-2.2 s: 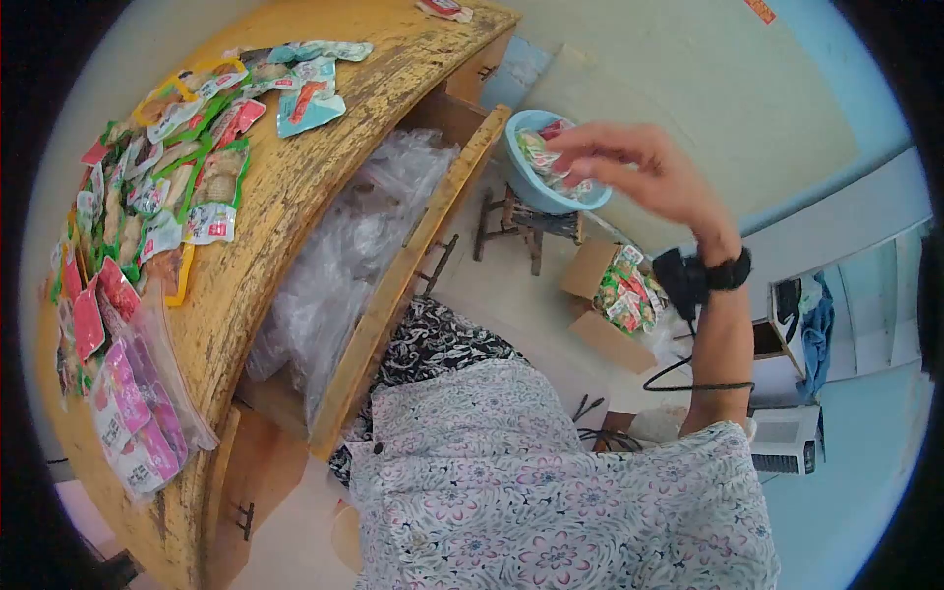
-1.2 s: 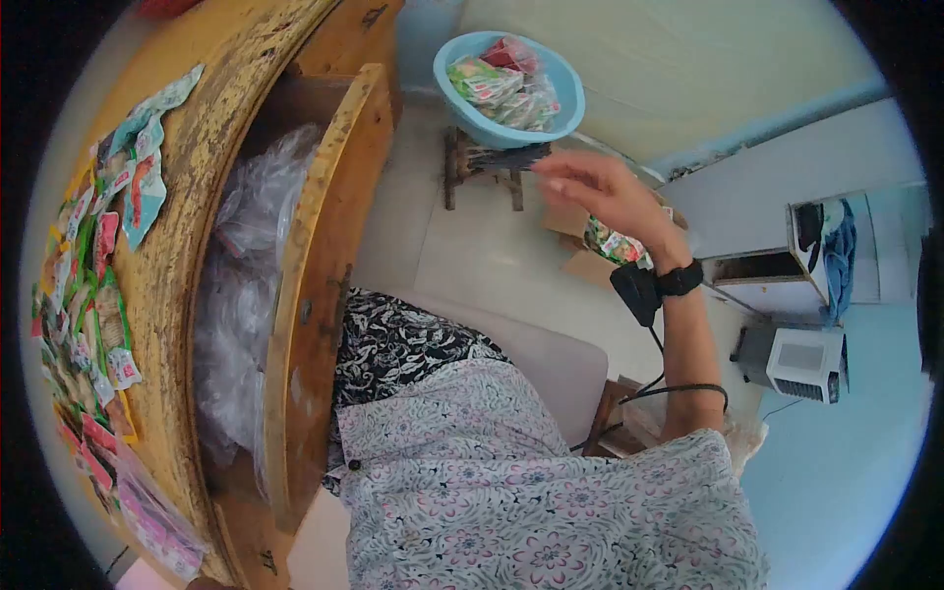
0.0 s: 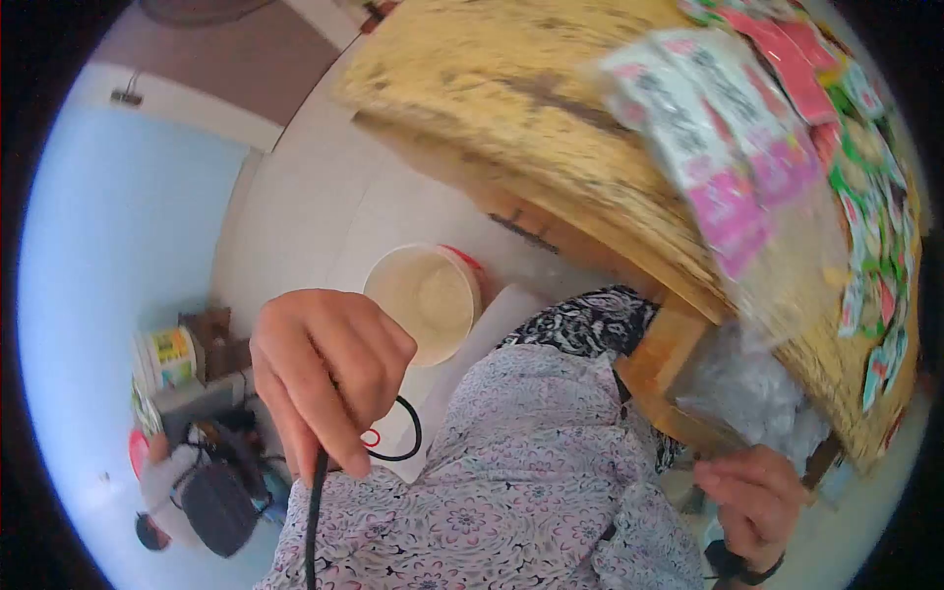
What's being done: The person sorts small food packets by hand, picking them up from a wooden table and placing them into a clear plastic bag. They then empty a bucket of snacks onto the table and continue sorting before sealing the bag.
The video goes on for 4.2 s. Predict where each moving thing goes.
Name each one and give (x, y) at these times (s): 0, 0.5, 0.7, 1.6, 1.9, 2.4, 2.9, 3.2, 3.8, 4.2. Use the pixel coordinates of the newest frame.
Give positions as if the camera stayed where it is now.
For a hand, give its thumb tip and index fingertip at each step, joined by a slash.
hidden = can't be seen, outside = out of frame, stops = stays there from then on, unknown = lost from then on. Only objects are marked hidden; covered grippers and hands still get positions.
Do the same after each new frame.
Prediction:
clear zip bag of purple snack packets: (730, 170) (730, 170) (730, 170) (730, 170) (748, 165) (725, 156) stops
flat red snack packet: (789, 66) (789, 66) (789, 66) (789, 66) (789, 66) (789, 66) (802, 52) (835, 64) hidden hidden
red and white snack packet: (824, 155) (824, 155) (824, 155) (824, 155) (824, 155) (824, 155) (843, 169) (854, 178) (891, 221) (891, 221)
left hand: (313, 479)/(369, 472) (252, 453)/(280, 435) (268, 455)/(303, 440) (847, 360)/(913, 282) (801, 385)/(871, 285) (783, 360)/(831, 275) (778, 352)/(818, 270) (781, 354)/(815, 270) (780, 353)/(822, 269) (781, 342)/(821, 276)
right hand: (715, 494)/(705, 483) (641, 457)/(619, 441) (642, 453)/(617, 436) (751, 497)/(769, 475) (782, 489)/(801, 466) (896, 321)/(911, 285) (829, 147)/(825, 85) (862, 157)/(860, 113) (903, 202)/(905, 180) unknown

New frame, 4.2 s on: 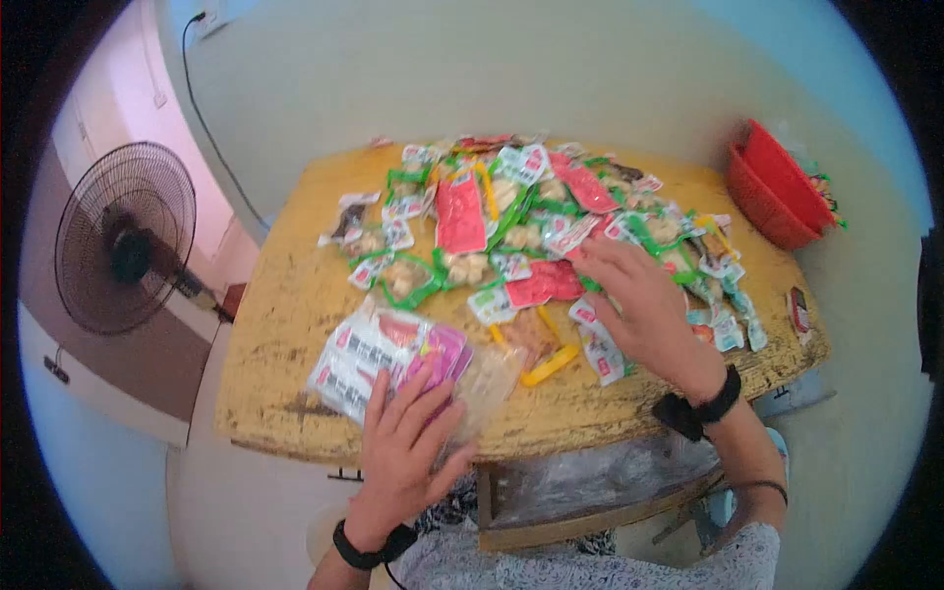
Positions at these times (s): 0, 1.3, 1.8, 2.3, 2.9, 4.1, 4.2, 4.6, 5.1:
clear zip bag of purple snack packets: (409, 372) (394, 329) (423, 331) (380, 339) (470, 312) (400, 336) (396, 333) (398, 329) (412, 329)
left hand: (473, 457)/(456, 408) (366, 387)/(349, 338) (418, 406)/(386, 339) (386, 402)/(346, 383) (448, 461)/(410, 412) (413, 426)/(399, 360) (411, 421)/(394, 354) (411, 444)/(385, 371) (414, 417)/(398, 366)
right hand: (597, 301)/(581, 264) (394, 270)/(422, 225) (469, 376)/(459, 316) (449, 374)/(467, 310) (471, 364)/(464, 341) (453, 425)/(462, 357) (447, 420)/(462, 355) (467, 428)/(462, 348) (476, 409)/(462, 347)

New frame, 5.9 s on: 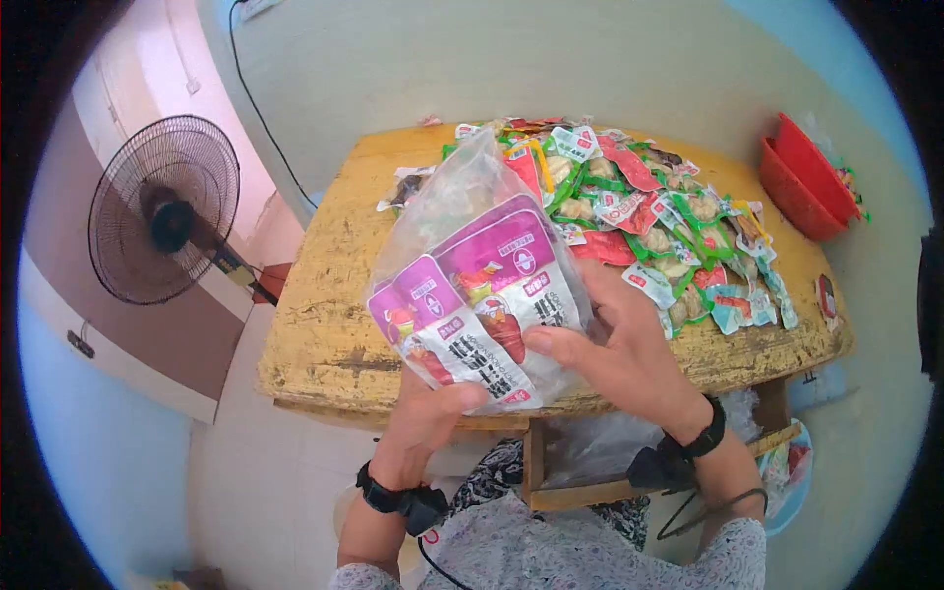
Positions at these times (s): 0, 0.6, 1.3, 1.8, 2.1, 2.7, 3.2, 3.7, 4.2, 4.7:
clear zip bag of purple snack packets: (475, 283) (526, 201) (462, 297) (447, 300) (444, 298) (431, 289) (436, 288) (462, 295) (434, 284) (438, 281)
left hand: (486, 384)/(479, 310) (526, 293)/(495, 226) (477, 372)/(457, 312) (458, 367)/(442, 322) (413, 311)/(398, 266) (341, 224)/(349, 211) (355, 194)/(329, 141) (460, 197)/(454, 187) (341, 243)/(344, 213) (337, 232)/(351, 223)
right hand: (534, 332)/(538, 279) (617, 334)/(614, 303) (574, 288)/(586, 220) (542, 249)/(545, 250) (535, 220)/(534, 217) (535, 187)/(527, 188) (532, 189)/(528, 183) (550, 187)/(547, 187) (542, 182)/(534, 180) (541, 199)/(529, 189)

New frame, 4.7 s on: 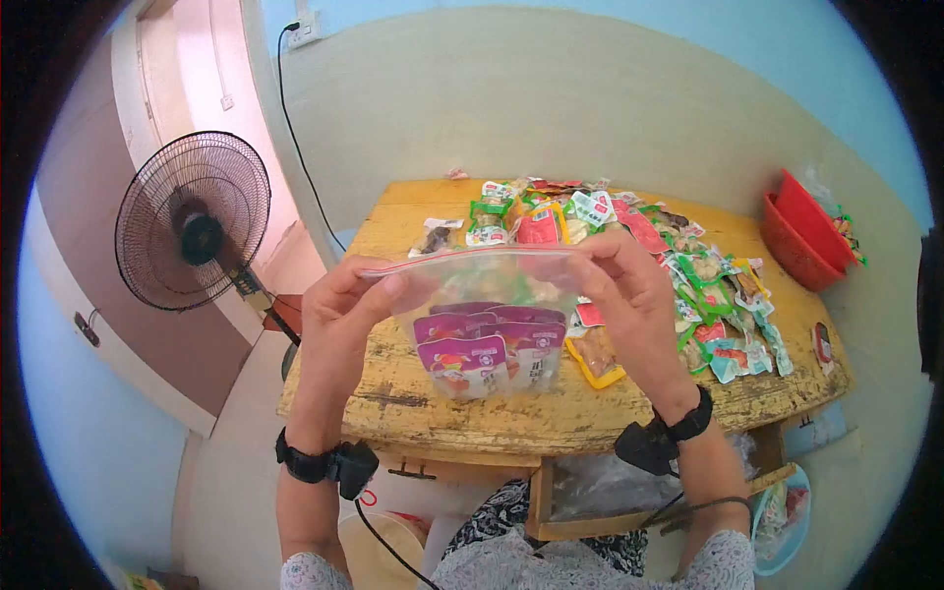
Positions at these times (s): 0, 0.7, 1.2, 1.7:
clear zip bag of purple snack packets: (484, 327) (486, 331) (488, 353) (464, 364)
left hand: (396, 276)/(407, 270) (413, 280)/(414, 266) (433, 324)/(444, 291) (443, 328)/(457, 317)
right hand: (573, 266)/(562, 257) (545, 283)/(542, 300) (540, 293)/(549, 281) (491, 388)/(493, 345)

